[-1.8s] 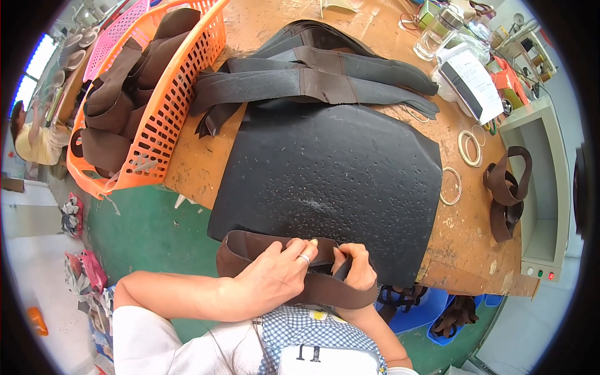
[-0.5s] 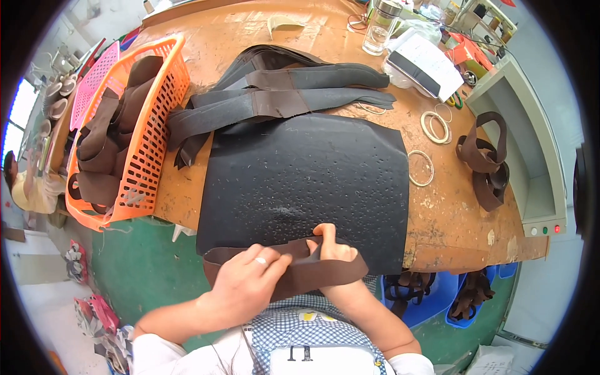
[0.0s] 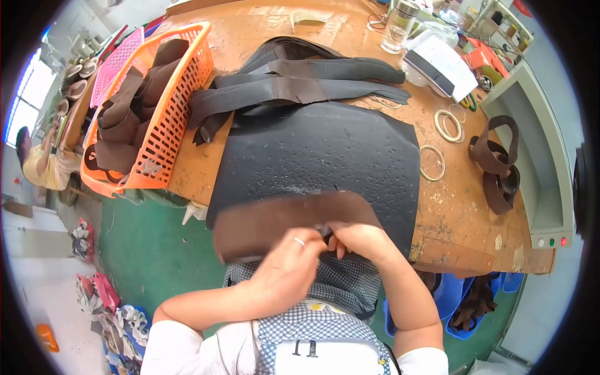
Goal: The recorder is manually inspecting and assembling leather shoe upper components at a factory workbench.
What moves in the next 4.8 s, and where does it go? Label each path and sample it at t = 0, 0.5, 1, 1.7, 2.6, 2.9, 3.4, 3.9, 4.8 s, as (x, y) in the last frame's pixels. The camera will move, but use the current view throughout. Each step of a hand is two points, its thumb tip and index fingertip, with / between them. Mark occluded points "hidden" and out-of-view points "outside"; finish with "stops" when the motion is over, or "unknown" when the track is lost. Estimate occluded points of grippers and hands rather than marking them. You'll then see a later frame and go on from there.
brown leather shoe upper loop: (295, 228) (310, 211) (299, 226) (302, 223) (308, 147) (299, 194) (309, 174) (327, 166) (334, 170)
left hand: (312, 263)/(323, 246) (312, 263)/(321, 232) (319, 267)/(328, 224) (321, 263)/(333, 219) (287, 189)/(293, 178) (298, 223)/(298, 210) (286, 202)/(279, 181) (301, 207)/(299, 192) (295, 199)/(293, 186)
right hand: (326, 213)/(329, 213) (346, 216)/(346, 212) (355, 232)/(356, 229) (359, 219)/(363, 213) (338, 207)/(351, 186) (315, 220)/(316, 212) (333, 218)/(339, 214) (325, 217)/(321, 208) (328, 213)/(326, 208)

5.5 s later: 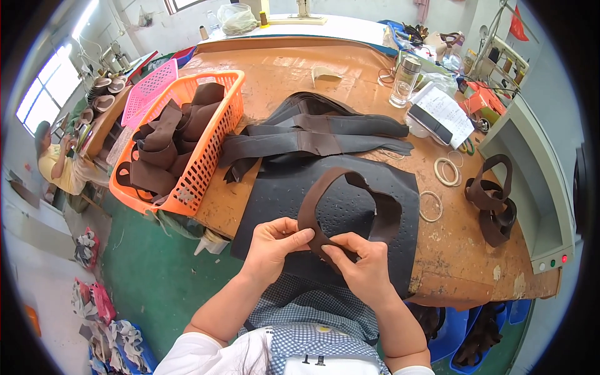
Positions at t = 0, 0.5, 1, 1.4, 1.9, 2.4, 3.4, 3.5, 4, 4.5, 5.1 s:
brown leather shoe upper loop: (349, 217) (349, 219) (357, 220) (339, 167) (313, 220) (329, 215) stops
left hand: (307, 231)/(307, 230) (310, 235)/(301, 235) (315, 226)/(319, 221) (323, 135)/(324, 122) (326, 278)/(338, 256) (328, 278)/(339, 258) (330, 277)/(341, 258) (330, 276)/(341, 256) (326, 277)/(343, 257) (326, 278)/(341, 257) (327, 278)/(338, 263)
right hand: (328, 249)/(328, 243) (326, 250)/(326, 242) (324, 247)/(327, 244) (360, 237)/(366, 224) (361, 268)/(355, 255) (356, 273)/(354, 261) (355, 268)/(355, 258) (355, 268)/(354, 259) (355, 271)/(352, 258) (356, 274)/(351, 260) (348, 279)/(348, 262)

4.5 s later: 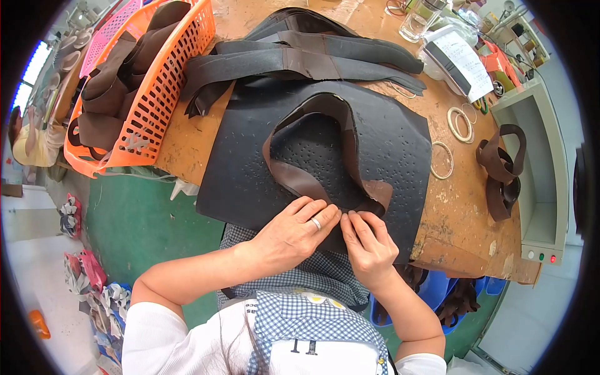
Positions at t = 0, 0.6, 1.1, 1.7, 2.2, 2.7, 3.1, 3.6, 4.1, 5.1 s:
left hand: (314, 237)/(334, 212) (316, 237)/(330, 220) (322, 222)/(326, 209) (321, 217)/(329, 212) (323, 217)/(331, 211) (319, 218)/(331, 211) (315, 229)/(329, 214) (323, 242)/(335, 223) (332, 239)/(346, 209) (356, 236)/(363, 223)
right hand: (351, 233)/(346, 217) (340, 238)/(343, 218) (339, 240)/(342, 220) (340, 239)/(338, 219) (339, 238)/(341, 219) (339, 239)/(340, 219) (344, 240)/(342, 222) (343, 242)/(344, 223) (356, 225)/(354, 211) (358, 179)/(370, 152)

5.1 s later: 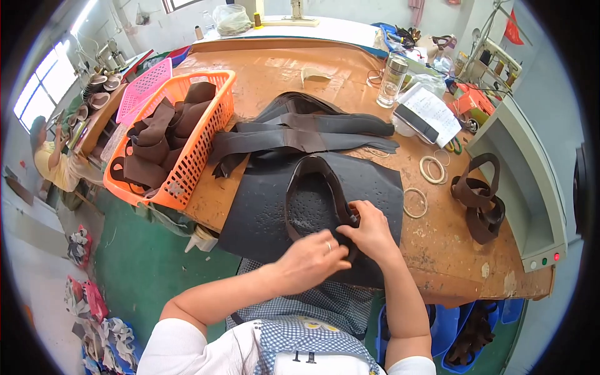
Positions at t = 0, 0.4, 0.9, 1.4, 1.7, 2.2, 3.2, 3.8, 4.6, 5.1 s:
brown leather shoe upper loop: (321, 206) (314, 238) (319, 258) (327, 261) (328, 259) (332, 257) (330, 260) (325, 261) (323, 248) (345, 268)
left hand: (340, 264)/(343, 252) (329, 234)/(331, 221) (319, 223)/(319, 217) (331, 240)/(339, 228) (334, 241)/(340, 230) (334, 246)/(338, 236) (333, 253)/(336, 241) (334, 245)/(336, 223) (316, 220)/(313, 209) (326, 220)/(328, 214)
right hand: (342, 225)/(351, 203) (334, 242)/(334, 232) (353, 245)/(360, 246) (345, 245)/(355, 235) (344, 246)/(352, 233) (342, 250)/(350, 236) (345, 252)/(349, 241) (352, 267)/(345, 252) (346, 255)/(342, 226) (353, 244)/(364, 226)

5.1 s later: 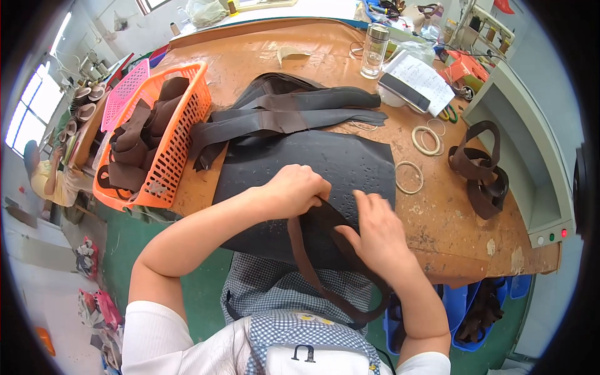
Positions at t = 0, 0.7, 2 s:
brown leather shoe upper loop: (336, 255) (322, 260) (500, 160)
left hand: (315, 203)/(317, 197) (312, 205)/(313, 200) (279, 131)/(283, 118)
right hand: (346, 227)/(357, 208) (327, 205)/(332, 205) (448, 179)/(445, 169)

